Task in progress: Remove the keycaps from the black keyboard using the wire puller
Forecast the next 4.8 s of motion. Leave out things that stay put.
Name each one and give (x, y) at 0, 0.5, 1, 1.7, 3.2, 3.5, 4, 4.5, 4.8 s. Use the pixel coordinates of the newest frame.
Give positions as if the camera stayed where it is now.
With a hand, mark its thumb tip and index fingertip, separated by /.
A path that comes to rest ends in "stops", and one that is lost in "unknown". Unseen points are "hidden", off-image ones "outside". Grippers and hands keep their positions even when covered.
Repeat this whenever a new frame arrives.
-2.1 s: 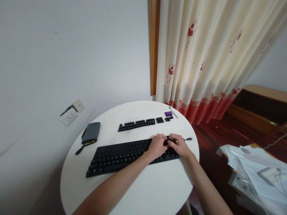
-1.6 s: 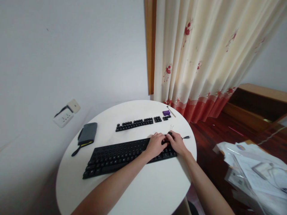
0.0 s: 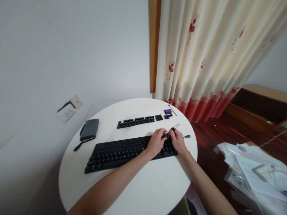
wire keycap puller: (173, 129) (174, 129) (183, 126) (182, 126) (177, 127) (173, 129) (172, 136) (173, 135) (173, 132)
small black keycap: (164, 136) (168, 136) (170, 121) (170, 117) stops
left hand: (165, 138)/(167, 133) (168, 140)/(170, 136) (173, 124)/(172, 123) (173, 120)/(171, 113) (167, 135)/(170, 137) (167, 137)/(171, 138) (166, 139)/(170, 139) (167, 139)/(170, 140) (168, 141)/(171, 141)
right hand: (170, 130)/(169, 135) (172, 129)/(171, 135) (182, 126)/(177, 131) (180, 126)/(175, 131) (177, 127)/(176, 132) (173, 129)/(174, 134) (173, 137)/(173, 141) (173, 136)/(173, 141) (172, 133)/(173, 139)

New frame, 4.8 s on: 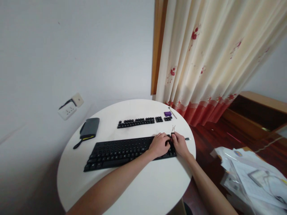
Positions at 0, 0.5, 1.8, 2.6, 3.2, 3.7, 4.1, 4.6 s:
wire keycap puller: (173, 134) (174, 133) (175, 134) (177, 132) (187, 131) (186, 130) stops
long black keycap: hidden hidden (171, 138) (172, 139) (176, 122) (175, 122) (174, 121) (173, 119)
left hand: (168, 143)/(171, 143) (172, 143)/(170, 139) (173, 143)/(172, 141) (172, 147)/(175, 140) (177, 125)/(176, 121) (177, 124)/(174, 120) (176, 122)/(173, 115) (176, 121)/(172, 115)
right hand: (173, 135)/(173, 141) (174, 134)/(172, 138) (175, 135)/(173, 139) (177, 133)/(176, 138) (187, 130)/(184, 134) (186, 130)/(182, 135) stops

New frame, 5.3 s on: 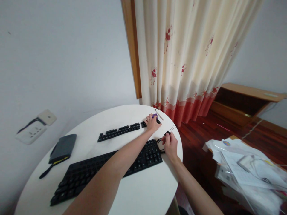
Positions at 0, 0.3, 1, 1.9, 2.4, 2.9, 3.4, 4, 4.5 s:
wire keycap puller: (168, 133) (168, 133) (168, 133) (164, 134) (120, 143) (104, 157) (106, 155) stops
wide black keycap: hidden hidden hidden hidden (87, 184) (87, 186) (89, 185) (100, 146) (100, 146)
left hand: (161, 124)/(157, 117) (162, 124)/(161, 120) (159, 120)/(158, 116) (75, 167)/(85, 159) (84, 168)/(94, 163) (92, 189)/(96, 183) (92, 186)/(96, 183) (102, 147)/(100, 146) (102, 147)/(101, 146)
right hand: (167, 134)/(165, 139) (167, 134)/(165, 139) (167, 134)/(165, 139) (164, 135)/(162, 140) (118, 146)/(120, 149) (101, 159)/(105, 162) (104, 157)/(108, 161) stops

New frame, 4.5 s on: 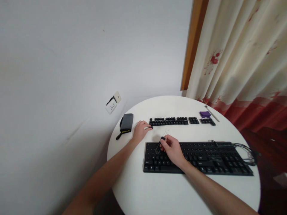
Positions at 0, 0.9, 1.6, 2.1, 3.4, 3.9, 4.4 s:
left hand: (152, 128)/(151, 127) (152, 129)/(148, 127) (152, 129)/(148, 127) (146, 124)/(145, 129) stops

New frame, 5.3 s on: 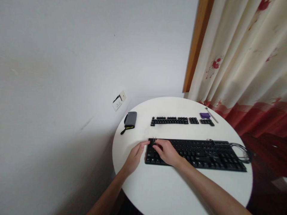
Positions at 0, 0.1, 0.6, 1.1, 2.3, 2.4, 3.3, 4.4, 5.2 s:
wire keycap puller: (155, 144) (154, 145) (157, 140) (172, 127) (179, 126) (179, 126) (178, 126) stops
small black keycap: hidden hidden (153, 149) (166, 134) (157, 126) stops
left hand: (144, 145)/(150, 143) (150, 150)/(152, 147) (157, 152)/(155, 153) (167, 137)/(168, 134) (159, 128)/(159, 127) (158, 128)/(158, 127) (156, 126)/(155, 118) (152, 126)/(149, 115) (156, 127)/(150, 115)
right hand: (154, 146)/(155, 151) (154, 148)/(154, 152) (156, 142)/(157, 146) (171, 129)/(171, 132) (177, 126)/(177, 130) (177, 126)/(177, 130) (176, 126)/(175, 131) stops

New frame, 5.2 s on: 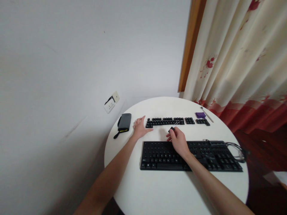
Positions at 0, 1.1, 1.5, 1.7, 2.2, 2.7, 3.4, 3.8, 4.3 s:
wire keycap puller: (172, 129) (172, 129) (172, 129) (171, 129) (158, 142) (154, 151) (155, 146) (158, 142) (171, 129)
small black keycap: hidden hidden hidden hidden hidden hidden hidden (155, 152) (163, 134)
left hand: (152, 129)/(145, 116) (151, 128)/(144, 117) (151, 128)/(144, 117) (151, 128)/(144, 117) (149, 125)/(146, 121) (151, 162)/(151, 153) (155, 161)/(155, 154) (155, 157)/(151, 154) (164, 138)/(166, 131)
right hand: (170, 129)/(170, 134) (170, 129)/(170, 134) (170, 130)/(170, 135) (169, 130)/(169, 135) (158, 142)/(161, 149) (154, 154)/(156, 158) (155, 149)/(156, 155) (156, 144)/(155, 151) (170, 129)/(167, 135)

